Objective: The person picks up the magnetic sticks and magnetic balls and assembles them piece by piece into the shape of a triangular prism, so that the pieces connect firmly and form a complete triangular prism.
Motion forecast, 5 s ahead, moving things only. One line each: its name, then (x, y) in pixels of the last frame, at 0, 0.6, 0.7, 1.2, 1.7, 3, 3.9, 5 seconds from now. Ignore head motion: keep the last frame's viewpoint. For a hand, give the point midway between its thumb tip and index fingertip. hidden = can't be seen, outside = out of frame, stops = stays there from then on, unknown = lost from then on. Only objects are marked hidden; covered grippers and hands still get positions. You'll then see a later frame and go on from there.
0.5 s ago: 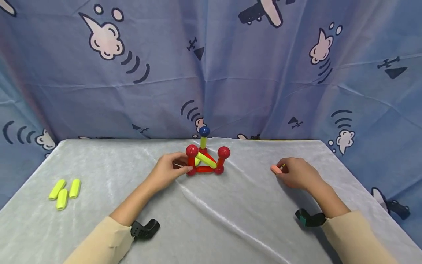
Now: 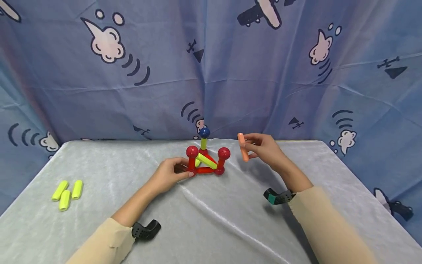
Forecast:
magnetic stick-and-ball frame: (206, 158) (206, 158) (206, 158) (205, 157) (206, 157) (211, 162) (211, 166) (210, 168)
long peach magnetic stick: (243, 147) (215, 146) (215, 147) (213, 149) (212, 150) (214, 158) stops
left hand: (200, 170) (200, 169) (200, 169) (199, 169) (200, 169) (207, 181) (211, 181) (210, 159)
right hand: (246, 143) (220, 141) (220, 142) (218, 144) (218, 145) (227, 152) (233, 156) (236, 182)

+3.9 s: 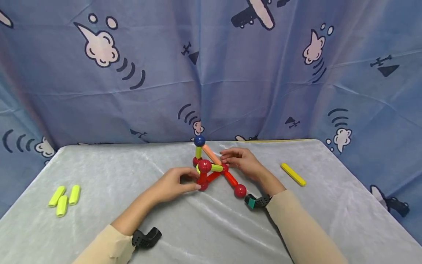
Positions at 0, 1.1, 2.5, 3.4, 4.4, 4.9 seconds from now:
red magnetic stick with red ball: (236, 186) (236, 186) (225, 151) (217, 145) (219, 148) (219, 148)
left hand: (208, 182) (207, 160) (201, 171) (206, 175) (204, 172) (206, 176)
right hand: (230, 157) (233, 182) (226, 160) (223, 158) (260, 155) (293, 174)

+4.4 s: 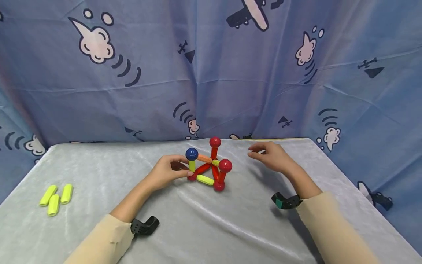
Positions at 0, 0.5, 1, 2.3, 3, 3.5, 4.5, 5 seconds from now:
long yellow magnetic stick: (283, 170) (282, 170) (261, 150) (212, 168) stops
left hand: (200, 170) (202, 174) (202, 161) (203, 156) (205, 158) (205, 159) (178, 170) (78, 183)
right hand: (255, 153) (286, 172) (265, 152) (218, 174) (216, 172) (228, 158) (228, 179) (225, 165)

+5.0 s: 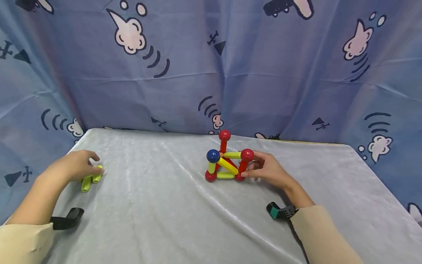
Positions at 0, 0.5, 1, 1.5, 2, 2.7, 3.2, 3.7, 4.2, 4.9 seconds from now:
short lime magnetic stick: (98, 174) (112, 161) (222, 145) (239, 156) (242, 159) (248, 156) (260, 150) stops
red magnetic stick with red ball: (224, 139) (224, 139) (224, 139) (224, 139) (224, 139) (220, 144) (217, 147) stops
left hand: (109, 168) (125, 163) (227, 150) (246, 159) (245, 162) (239, 154) (227, 142) (149, 161) (103, 188) (94, 182)
right hand: (248, 165) (251, 157) (253, 159) (252, 161) (252, 159) (252, 152) (255, 149) (248, 146) (242, 157) (249, 158)

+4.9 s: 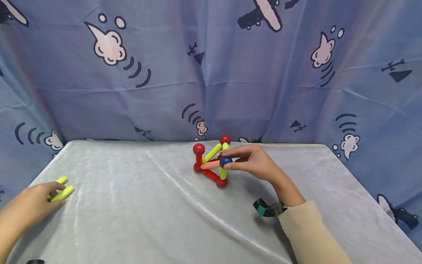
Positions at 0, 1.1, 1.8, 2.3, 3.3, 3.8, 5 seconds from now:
short lime magnetic stick: (62, 195) (199, 148) (215, 152) (218, 155) (222, 148) stops
red magnetic stick with red ball: (198, 153) (198, 153) hidden hidden (205, 155) (222, 172) (222, 172)
left hand: (74, 195) (206, 153) (223, 155) (226, 158) (221, 156) (207, 162) (206, 151)
right hand: (231, 161) (236, 159) (237, 158) (237, 157) (236, 152) (238, 148) (235, 143)

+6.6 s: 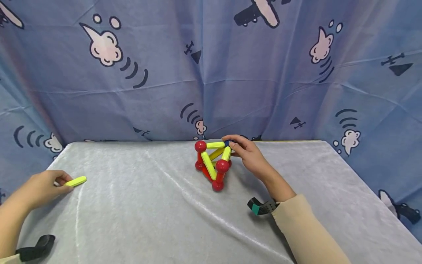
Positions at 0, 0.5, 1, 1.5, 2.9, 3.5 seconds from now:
short lime magnetic stick: (75, 182) (103, 172) (173, 149) (208, 153) (211, 157) (211, 157)
left hand: (79, 186) (115, 175) (183, 153) (215, 155) (219, 159) (219, 159)
right hand: (233, 141) (232, 141) (233, 141) (233, 141) (226, 156) (225, 157)

